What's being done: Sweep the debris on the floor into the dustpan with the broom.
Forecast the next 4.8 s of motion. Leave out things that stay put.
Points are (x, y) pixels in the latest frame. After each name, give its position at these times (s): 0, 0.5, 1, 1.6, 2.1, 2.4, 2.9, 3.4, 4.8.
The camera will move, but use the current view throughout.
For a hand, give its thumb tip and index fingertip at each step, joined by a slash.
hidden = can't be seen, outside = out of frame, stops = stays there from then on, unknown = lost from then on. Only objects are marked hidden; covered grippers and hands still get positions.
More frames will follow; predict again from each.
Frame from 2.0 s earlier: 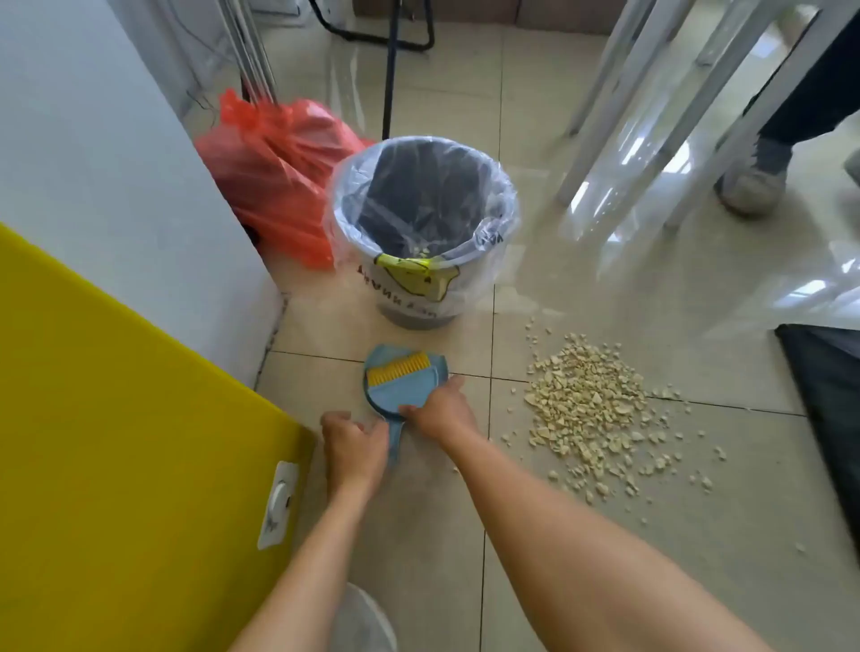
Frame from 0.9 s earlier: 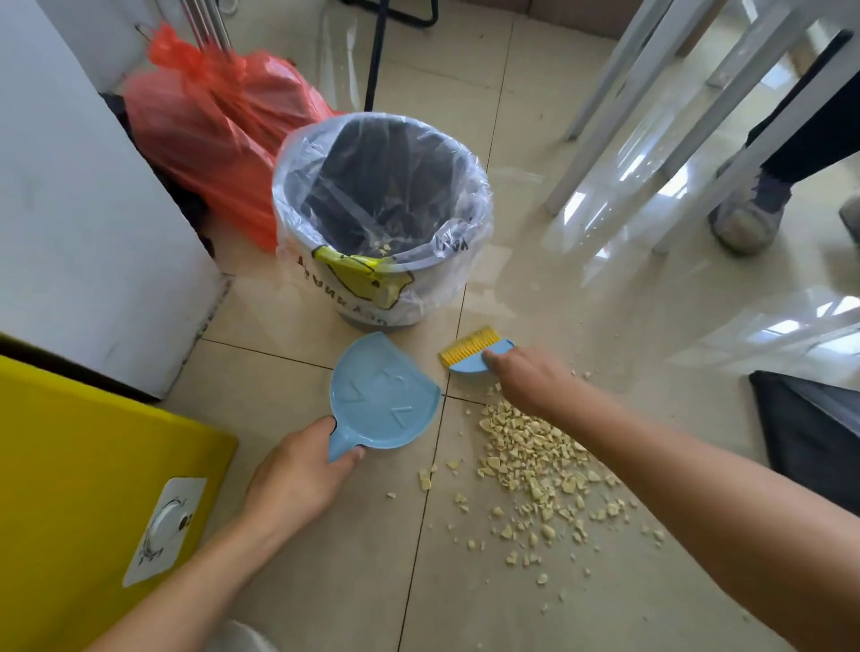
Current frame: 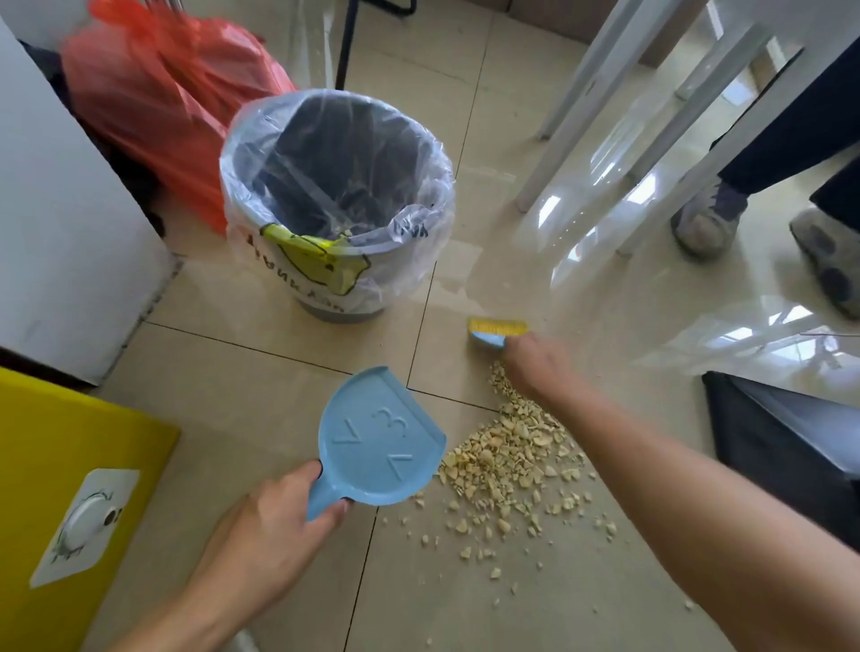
small blue dustpan: (379, 440) (408, 451) (434, 416) (436, 436) (460, 457) (455, 472) (480, 491) (475, 518) (391, 489)
blue hand broom with yellow bristles: (496, 332) (551, 341) (541, 393) (648, 375) (542, 475) (696, 455) (580, 499) (689, 573) (541, 568)
pile of pale yellow debris: (508, 460) (508, 460) (508, 460) (508, 460) (538, 503) (539, 499) (568, 500) (445, 498) (445, 498)
left hand: (343, 498)/(325, 497) (373, 506)/(359, 505) (402, 470)/(381, 482) (401, 493)/(385, 504) (423, 512)/(406, 518) (419, 529)/(398, 539) (431, 543)/(409, 534) (421, 566)/(393, 569) (337, 546)/(316, 544)
right hand: (517, 352)/(515, 356) (584, 352)/(576, 354) (566, 418)/(561, 418) (666, 393)/(666, 391) (579, 511)/(569, 510) (725, 490)/(720, 490) (609, 535)/(612, 543) (701, 604)/(694, 620) (565, 594)/(568, 614)

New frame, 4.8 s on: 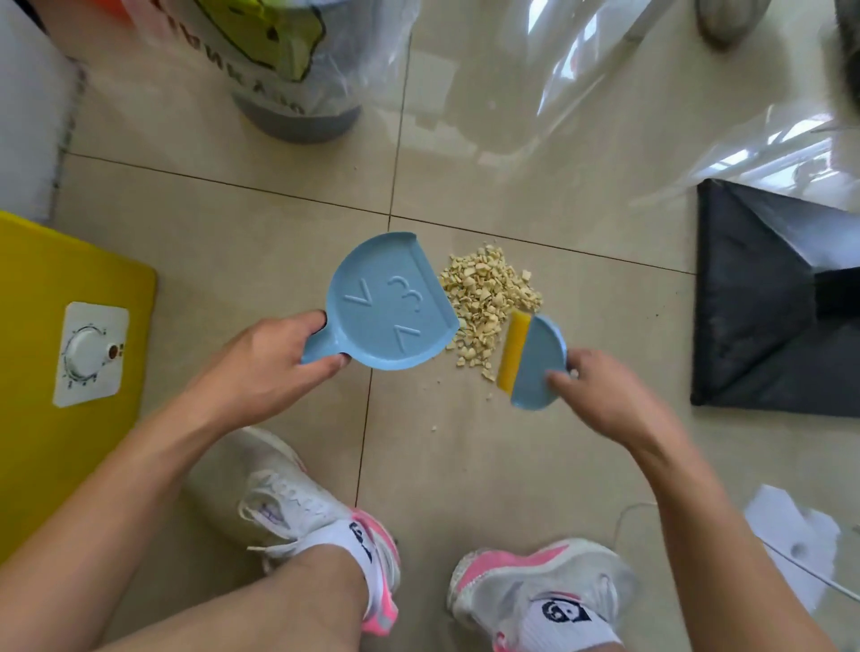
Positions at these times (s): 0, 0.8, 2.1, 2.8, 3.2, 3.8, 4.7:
small blue dustpan: (388, 304) (368, 259) (224, 234) (285, 242) (305, 252) (289, 250) (271, 234)
blue hand broom with yellow bristles: (532, 360) (481, 358) (327, 328) (394, 358) (447, 328) (408, 238) (391, 194)
left hand: (344, 355)/(324, 355) (335, 323)/(322, 329) (226, 312)/(208, 329) (271, 319)/(250, 330) (283, 323)/(260, 334) (277, 318)/(260, 330) (258, 315)/(234, 329)
right hand: (553, 377)/(555, 391) (505, 347)/(519, 345) (354, 318)/(367, 336) (417, 348)/(431, 367) (468, 314)/(480, 325) (431, 246)/(433, 264) (419, 217)/(419, 215)

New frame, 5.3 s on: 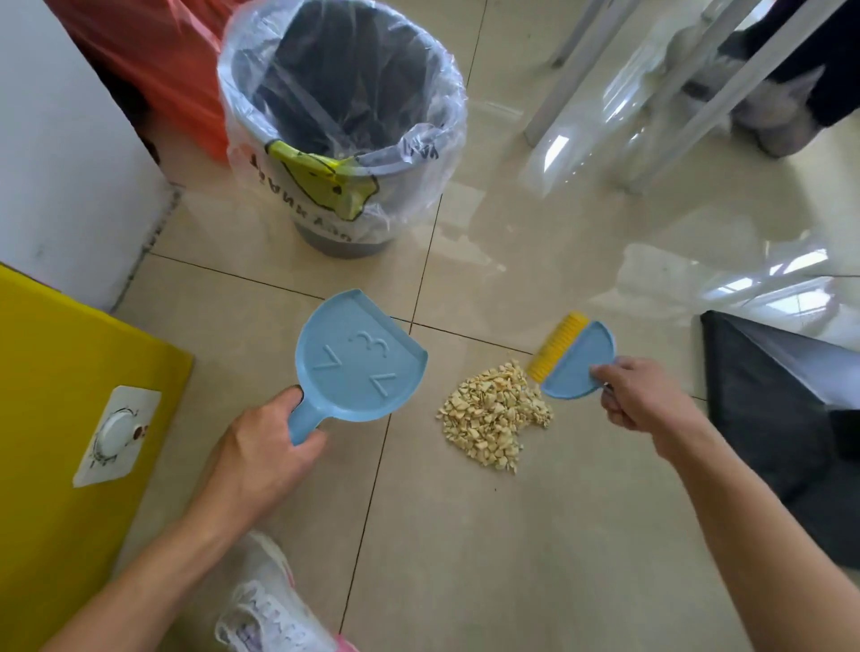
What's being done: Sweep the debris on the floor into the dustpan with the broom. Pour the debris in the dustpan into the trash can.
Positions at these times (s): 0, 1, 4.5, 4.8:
small blue dustpan: (357, 359) (420, 421) hidden hidden
blue hand broom with yellow bristles: (574, 358) (450, 394) hidden hidden
pile of pale yellow debris: (493, 413) (436, 417) (366, 140) (366, 140)
left hand: (313, 430)/(299, 430) (358, 423)/(369, 428) unknown
right hand: (597, 373)/(597, 386) (476, 407)/(478, 418) unknown

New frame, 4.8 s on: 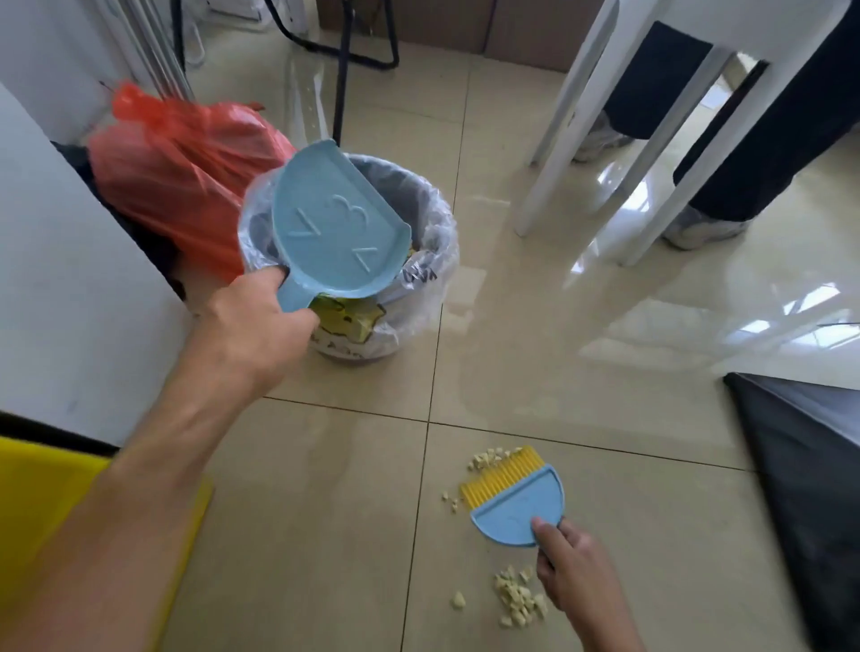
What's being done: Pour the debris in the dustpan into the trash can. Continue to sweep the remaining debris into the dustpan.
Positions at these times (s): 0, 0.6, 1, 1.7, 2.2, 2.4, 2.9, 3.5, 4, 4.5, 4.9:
small blue dustpan: hidden (391, 371) (449, 493) (422, 489) (391, 485) (380, 510) (381, 518) (375, 502) (389, 515) (406, 533) (421, 552)
blue hand broom with yellow bristles: hidden (507, 505) (539, 545) (600, 458) (512, 444) (492, 523) (482, 403) (464, 574) (504, 538) outside (551, 522)

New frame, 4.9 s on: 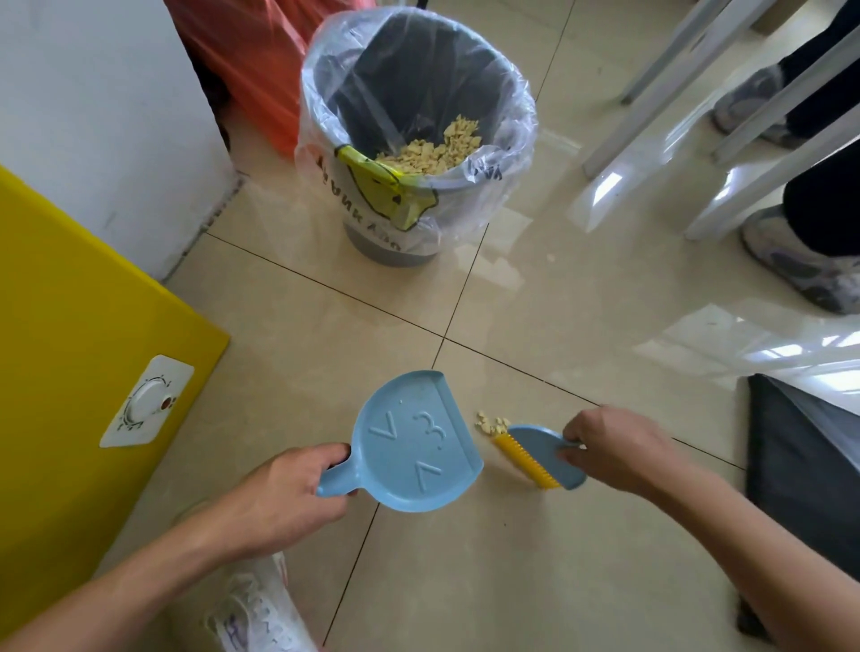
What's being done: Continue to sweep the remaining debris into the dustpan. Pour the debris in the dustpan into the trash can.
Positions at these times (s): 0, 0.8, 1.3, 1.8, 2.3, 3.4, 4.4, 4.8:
small blue dustpan: (414, 444) (411, 452) (434, 402) (443, 433) (424, 429) (415, 442) hidden hidden
blue hand broom with yellow bristles: (539, 456) (526, 449) (587, 471) (506, 417) (563, 477) (471, 422) hidden hidden
left hand: (340, 494)/(350, 487) (336, 499)/(338, 492) (387, 407)/(372, 396) (394, 405)/(383, 397) (365, 410)/(346, 411) (338, 447)/(338, 460) unknown
right hand: (565, 448)/(583, 450) (567, 479)/(558, 480) (606, 494)/(601, 492) (511, 450)/(503, 451) (579, 497)/(576, 504) (499, 431)/(494, 426) unknown

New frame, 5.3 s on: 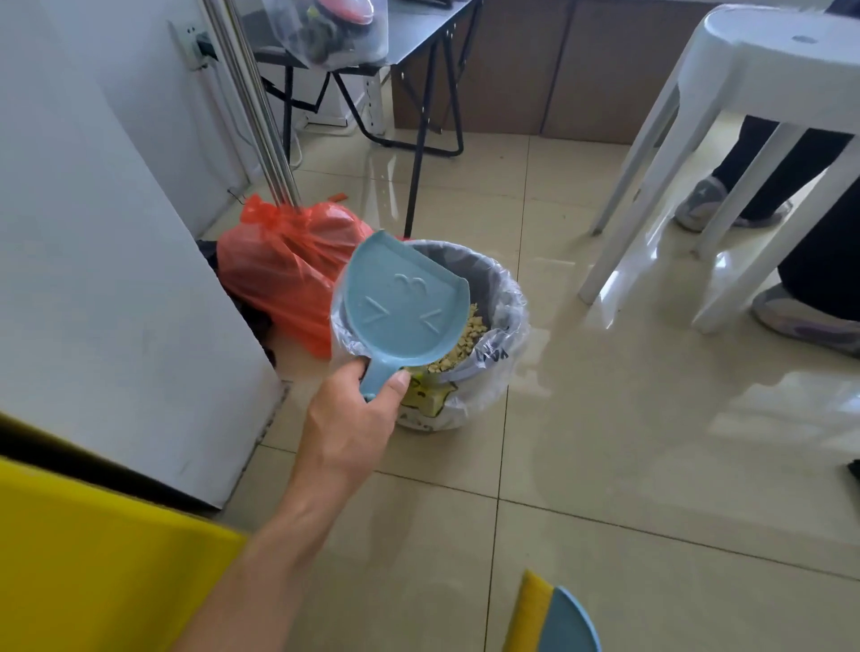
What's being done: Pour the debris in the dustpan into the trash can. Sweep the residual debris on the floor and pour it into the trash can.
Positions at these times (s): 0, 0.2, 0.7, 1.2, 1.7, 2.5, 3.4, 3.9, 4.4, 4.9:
small blue dustpan: hidden hidden (445, 454) (451, 454) (466, 463) (464, 550) (468, 559) (483, 578) (490, 563) (483, 588)
blue hand broom with yellow bristles: hidden hidden (528, 643) (494, 615) (601, 565) (609, 524) (592, 572) outside (690, 650) (582, 642)

